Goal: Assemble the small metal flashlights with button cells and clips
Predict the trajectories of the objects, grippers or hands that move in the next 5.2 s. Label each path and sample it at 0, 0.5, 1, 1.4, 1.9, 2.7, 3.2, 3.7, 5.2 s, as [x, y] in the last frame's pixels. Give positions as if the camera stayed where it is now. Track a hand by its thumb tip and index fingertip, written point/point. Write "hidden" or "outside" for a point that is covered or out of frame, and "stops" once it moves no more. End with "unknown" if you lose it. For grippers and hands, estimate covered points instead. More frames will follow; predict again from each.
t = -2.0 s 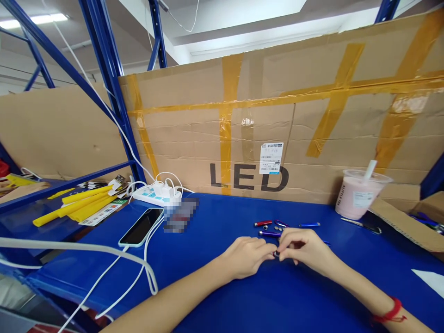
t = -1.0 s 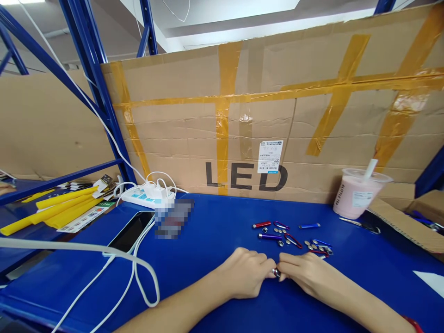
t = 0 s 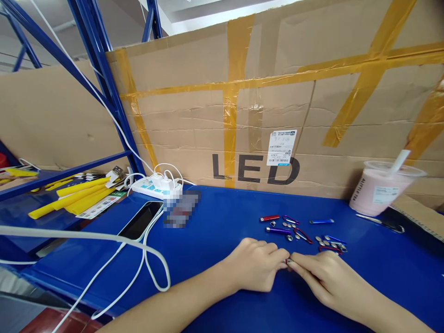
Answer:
red metal flashlight body: [287, 262] [285, 257] [286, 258] [287, 253] [285, 251] [288, 256] [287, 260] [288, 258] [288, 263]
left hand: [281, 264]/[279, 262] [282, 257]/[280, 257] [278, 254]/[284, 255] [280, 252]/[294, 244] [281, 251]/[285, 255] [283, 259]/[284, 256] [283, 262]/[283, 256] [283, 257]/[286, 257] [283, 269]/[284, 263]
right hand: [290, 263]/[298, 280] [290, 257]/[296, 273] [281, 255]/[298, 282] [285, 250]/[295, 274] [286, 246]/[290, 269] [291, 241]/[302, 272] [323, 224]/[347, 266] [328, 223]/[346, 258] [313, 231]/[315, 233]

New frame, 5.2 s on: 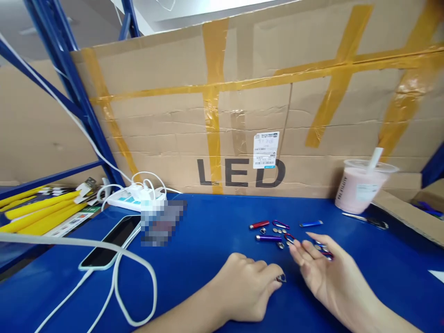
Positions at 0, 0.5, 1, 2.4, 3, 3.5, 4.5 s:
red metal flashlight body: [280, 278] [281, 282] [279, 277] [256, 236] [273, 233] [254, 242] [274, 257]
left hand: [276, 286]/[277, 279] [282, 292]/[275, 280] [279, 287]/[272, 275] [260, 240]/[255, 235] [280, 235]/[271, 230] [262, 247]/[255, 242] [283, 266]/[277, 249]
right hand: [304, 239]/[306, 241] [321, 240]/[298, 226] [319, 243]/[294, 232] [287, 242]/[275, 246] [301, 228]/[282, 223] [281, 238]/[272, 231] [281, 255]/[270, 252]

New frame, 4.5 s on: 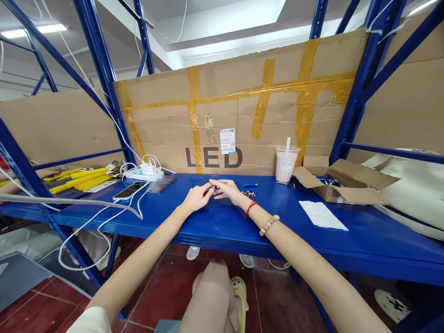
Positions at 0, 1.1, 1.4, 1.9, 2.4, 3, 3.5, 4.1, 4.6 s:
left hand: [213, 189]/[215, 186] [214, 186]/[213, 185] [211, 185]/[208, 183] [211, 184]/[207, 180] [215, 188]/[213, 182] [218, 190]/[216, 182] [218, 189]/[216, 181] [218, 195]/[219, 188] [217, 198]/[219, 191]
right hand: [210, 181]/[209, 184] [219, 182]/[218, 191] [215, 186]/[218, 197] [218, 191]/[225, 194] [217, 193]/[224, 194] [216, 193]/[223, 193] [217, 193]/[223, 191] [224, 193]/[230, 190] [219, 197]/[223, 191]

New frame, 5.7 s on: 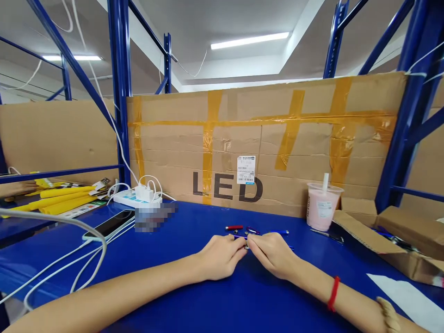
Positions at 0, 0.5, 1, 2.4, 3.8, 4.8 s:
red metal flashlight body: [246, 247] [234, 241] [232, 232] [234, 252] [236, 251] [234, 247]
silver button cell: hidden [245, 252] hidden [244, 246] [243, 240] [240, 240]
left hand: [244, 250]/[241, 251] [235, 244]/[235, 249] [233, 233]/[232, 237] [238, 254]/[237, 253] [239, 252]/[238, 253] [237, 246]/[236, 252]
right hand: [248, 242]/[253, 253] [234, 232]/[242, 245] [236, 245]/[245, 254] [243, 247]/[244, 247] [245, 240]/[241, 240] [245, 241]/[240, 244]

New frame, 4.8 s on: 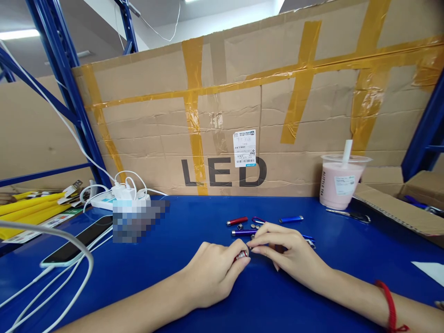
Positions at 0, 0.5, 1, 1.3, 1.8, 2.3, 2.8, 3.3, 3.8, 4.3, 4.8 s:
silver button cell: [248, 246] [251, 251] [251, 252] [251, 254] stops

